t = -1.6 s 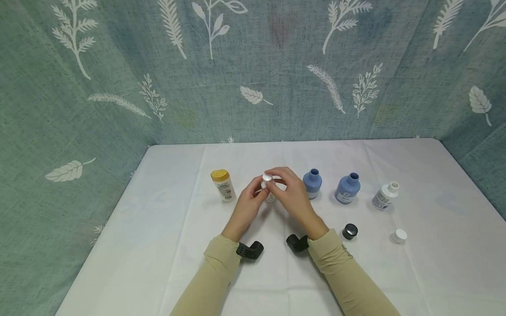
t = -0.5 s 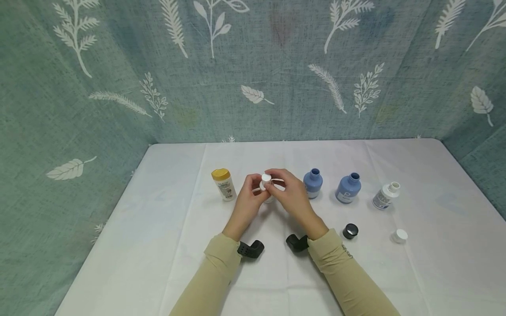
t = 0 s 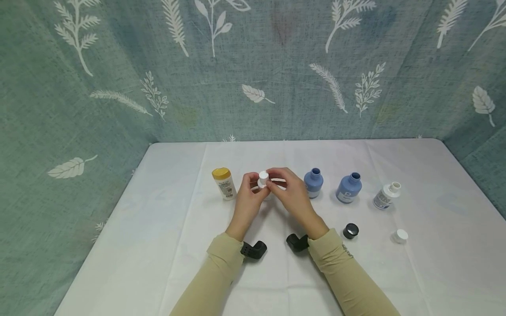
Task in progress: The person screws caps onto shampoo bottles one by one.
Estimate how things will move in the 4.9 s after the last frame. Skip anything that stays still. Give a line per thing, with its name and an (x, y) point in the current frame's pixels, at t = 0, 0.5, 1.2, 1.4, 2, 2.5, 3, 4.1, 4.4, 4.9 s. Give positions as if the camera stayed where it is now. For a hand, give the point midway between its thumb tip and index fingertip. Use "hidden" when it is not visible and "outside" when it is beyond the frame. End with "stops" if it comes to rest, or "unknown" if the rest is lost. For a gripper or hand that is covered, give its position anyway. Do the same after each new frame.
black bottle cap: hidden hidden hidden (330, 239) (330, 239) (330, 239) (330, 239) (332, 233) (328, 230) (321, 220)
left hand: (256, 180) (257, 178) (267, 170) (271, 171) (287, 174) (298, 170) (299, 175) (304, 174) stops
right hand: (257, 177) (264, 173) (276, 157) (290, 150) (314, 147) (322, 178) (315, 197) (311, 233) (312, 232) (306, 219)

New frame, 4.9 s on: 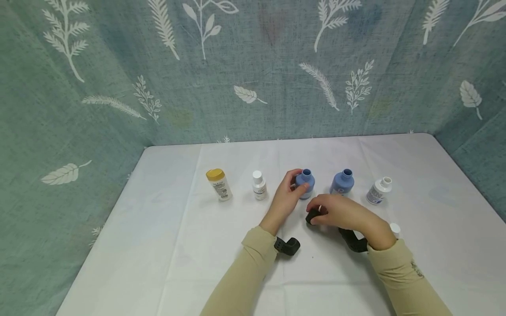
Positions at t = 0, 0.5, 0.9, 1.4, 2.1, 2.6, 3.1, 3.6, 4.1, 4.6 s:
black bottle cap: (313, 217) (316, 193) (318, 182) (322, 177) (322, 174) (314, 167) (309, 166) (305, 168) stops
right hand: (300, 217) (299, 191) (305, 180) (309, 173) (310, 171) (303, 164) (299, 162) (294, 166) (293, 169) (292, 170)

